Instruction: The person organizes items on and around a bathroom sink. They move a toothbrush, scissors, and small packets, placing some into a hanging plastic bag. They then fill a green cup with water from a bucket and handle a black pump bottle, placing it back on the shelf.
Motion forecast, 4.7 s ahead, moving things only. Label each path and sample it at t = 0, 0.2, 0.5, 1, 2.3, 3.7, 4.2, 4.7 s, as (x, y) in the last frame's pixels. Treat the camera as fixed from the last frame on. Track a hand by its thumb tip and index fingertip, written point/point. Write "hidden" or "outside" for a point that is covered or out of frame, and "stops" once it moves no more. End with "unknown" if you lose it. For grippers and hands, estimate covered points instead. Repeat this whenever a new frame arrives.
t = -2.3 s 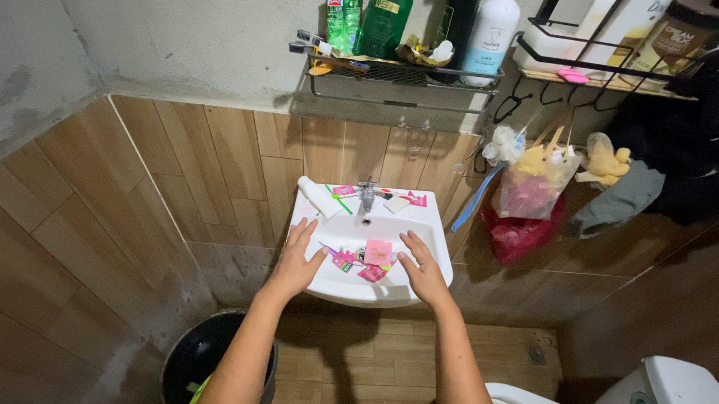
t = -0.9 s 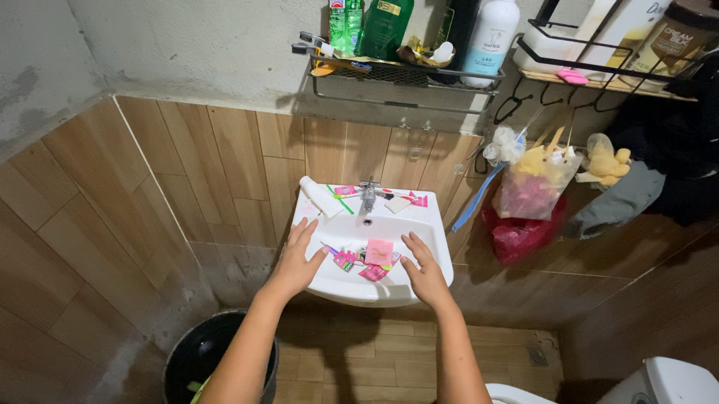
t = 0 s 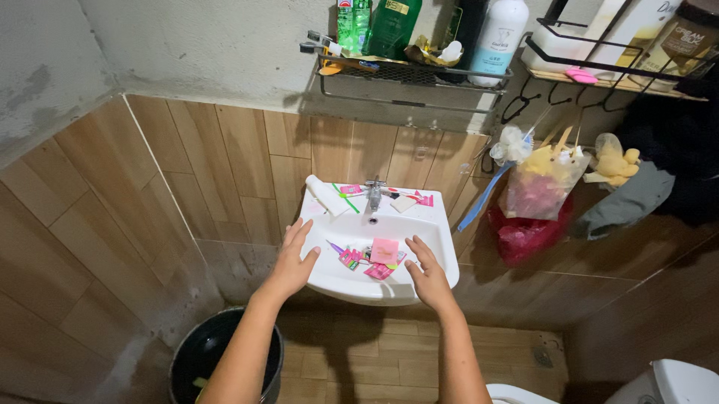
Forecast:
white squeeze tube: (326, 195) (326, 195) (326, 195) (326, 195) (326, 195) (321, 184) (345, 176) (329, 166)
left hand: (319, 250)/(312, 221) (310, 251)/(305, 223) (290, 258)/(287, 228) (250, 269)/(253, 241) (291, 267)/(293, 240) (316, 221)/(314, 202) (322, 209)/(323, 190) (305, 223)/(304, 207)
right hand: (407, 262)/(407, 240) (407, 265)/(408, 243) (406, 272)/(407, 248) (389, 281)/(389, 258) (397, 256)/(400, 239) (339, 182)/(342, 181) (361, 168)/(366, 169) (335, 156)/(336, 154)

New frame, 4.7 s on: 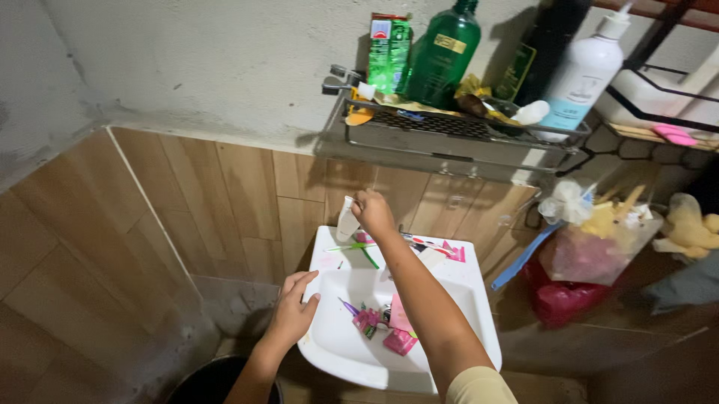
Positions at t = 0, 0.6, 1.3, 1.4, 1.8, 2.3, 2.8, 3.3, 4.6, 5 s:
white and lime toothbrush: (352, 247) (352, 247) (352, 247) (352, 247) (352, 247) (374, 247) (364, 243) (333, 150) (349, 53) (361, 61)
left hand: (317, 297)/(316, 274) (310, 296)/(308, 271) (352, 264)/(354, 252) (355, 257)/(361, 250) (357, 249)/(360, 246) (352, 250)/(351, 246) (345, 253)/(342, 249) (331, 161)/(335, 154) (359, 62)/(348, 63) (372, 82)/(370, 87)
right hand: (354, 205)/(356, 203) (348, 213)/(352, 199) (435, 275)/(437, 264) (436, 285)/(436, 274) (443, 302)/(442, 290) (430, 295)/(428, 283) (402, 278)/(400, 267) (424, 133)/(427, 117) (386, 61)/(394, 31) (378, 70)/(387, 48)

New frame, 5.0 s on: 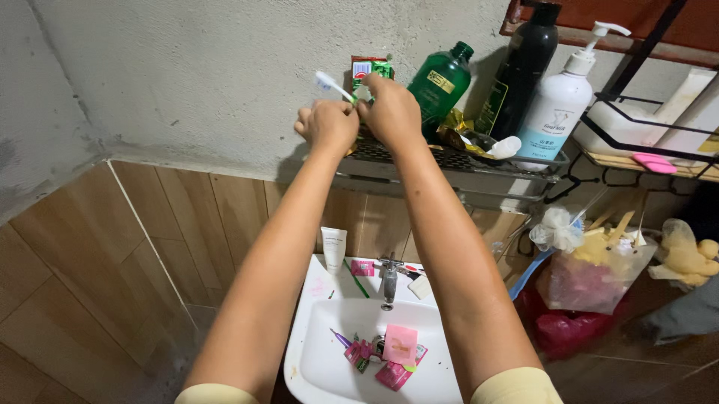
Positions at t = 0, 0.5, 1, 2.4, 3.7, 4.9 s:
white and lime toothbrush: (346, 95) (339, 112) (343, 124) stops
white soap bar: (420, 287) (420, 287) (420, 287) (428, 284) (421, 272) (351, 252)
left hand: (355, 114)/(354, 118) (349, 127)/(341, 127) (351, 143)/(342, 127) (317, 318)/(317, 303) (322, 327)/(323, 311) (313, 332)/(311, 316)
right hand: (359, 103)/(367, 84) (353, 118)/(367, 111) (361, 142)/(364, 122) (432, 278)/(431, 268) (420, 272)/(430, 266) (347, 253)/(355, 254)

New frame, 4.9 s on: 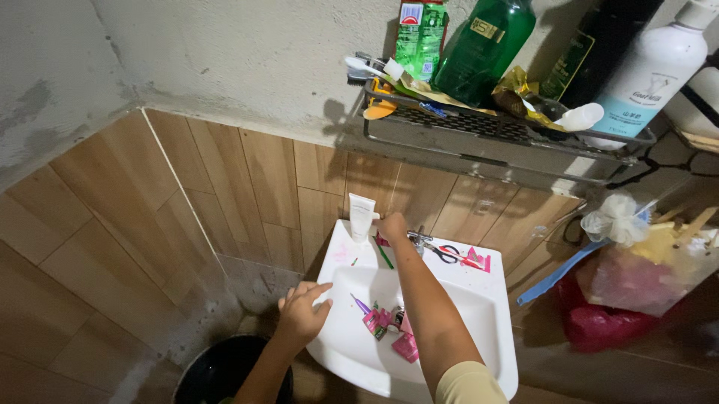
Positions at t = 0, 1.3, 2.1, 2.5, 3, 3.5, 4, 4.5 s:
thin green toothbrush: (384, 255) (377, 243) (408, 240) (428, 237) (462, 263) (495, 265) stops
flat pink sachet: (381, 240) (387, 251) (415, 249) (437, 261) (453, 293) (466, 297) stops
left hand: (329, 303)/(328, 286) (359, 255)/(356, 235) (361, 257)/(356, 233) (386, 265)/(383, 246) (449, 280)/(440, 285) (457, 283)/(452, 293) (457, 285)/(452, 290) (461, 290)/(458, 294)
right hand: (372, 222)/(380, 223) (382, 263)/(382, 253) (424, 244)/(427, 230) (445, 259)/(445, 247) (462, 290)/(462, 276) (478, 294)/(472, 288) (472, 292)/(470, 293) (473, 294)/(471, 295)

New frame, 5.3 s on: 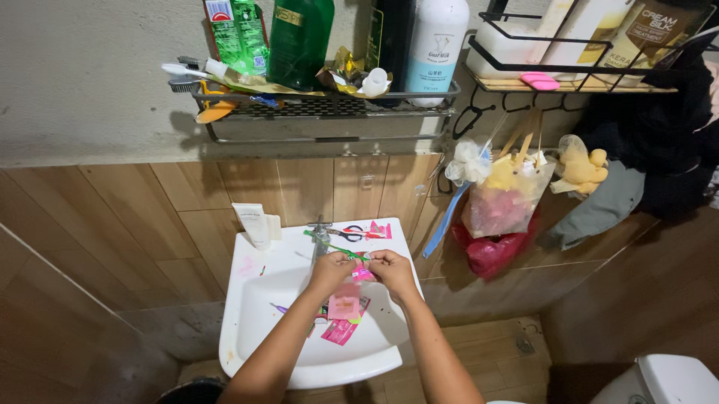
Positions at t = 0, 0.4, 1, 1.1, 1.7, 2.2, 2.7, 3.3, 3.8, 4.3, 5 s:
thin green toothbrush: (337, 247) (334, 248) (303, 242) (300, 243) (281, 248) (249, 271) (279, 249) (462, 252) (496, 245) hidden hidden
flat pink sachet: (362, 270) (360, 267) (361, 255) (374, 230) (339, 170) (309, 215) (288, 247) stops
left hand: (358, 261)/(353, 264) (357, 271)/(349, 265) (320, 248)/(328, 249) (319, 249)/(325, 253) (295, 257)/(302, 256) (259, 288)/(266, 284) (292, 262)/(299, 255) (380, 278)/(375, 257) (368, 279)/(364, 262) (359, 279)/(357, 265) (362, 281)/(361, 269)
right hand: (368, 263)/(368, 258) (365, 264)/(367, 258) (371, 251)/(370, 246) (378, 229)/(377, 229) (354, 170)/(355, 166) (290, 238)/(290, 238) (306, 265)/(302, 266) (462, 278)/(456, 276) (492, 244)/(488, 245) (484, 241)/(490, 241) (407, 241)/(419, 240)

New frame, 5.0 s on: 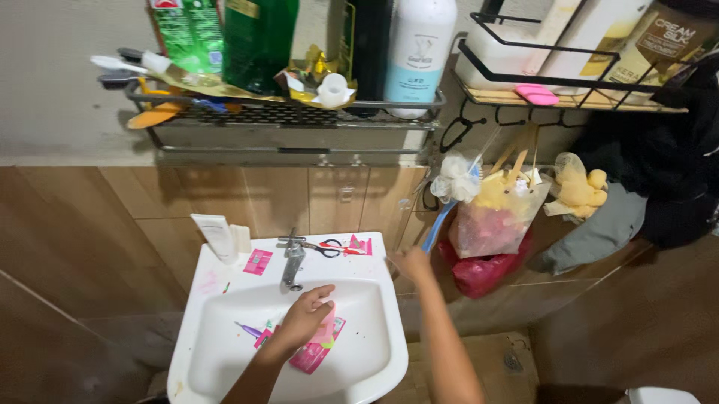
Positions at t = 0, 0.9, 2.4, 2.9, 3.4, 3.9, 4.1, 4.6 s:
red and white toothbrush: (339, 249) (339, 249) (339, 249) (339, 249) (339, 249) (339, 249) (328, 248) (330, 228)
left hand: (331, 305)/(332, 290) (289, 317)/(292, 298) (328, 304)/(329, 290) (329, 303)/(330, 290) (319, 302)/(320, 287) (287, 319)/(288, 305) (267, 325)/(269, 309) (237, 336)/(242, 319)
right hand: (388, 256)/(401, 255) (349, 234)/(358, 232) (488, 250)/(489, 248) (487, 255)/(487, 252) (478, 263)/(483, 260) (363, 256)/(363, 251) (341, 254)/(342, 247) (351, 239)/(349, 237)

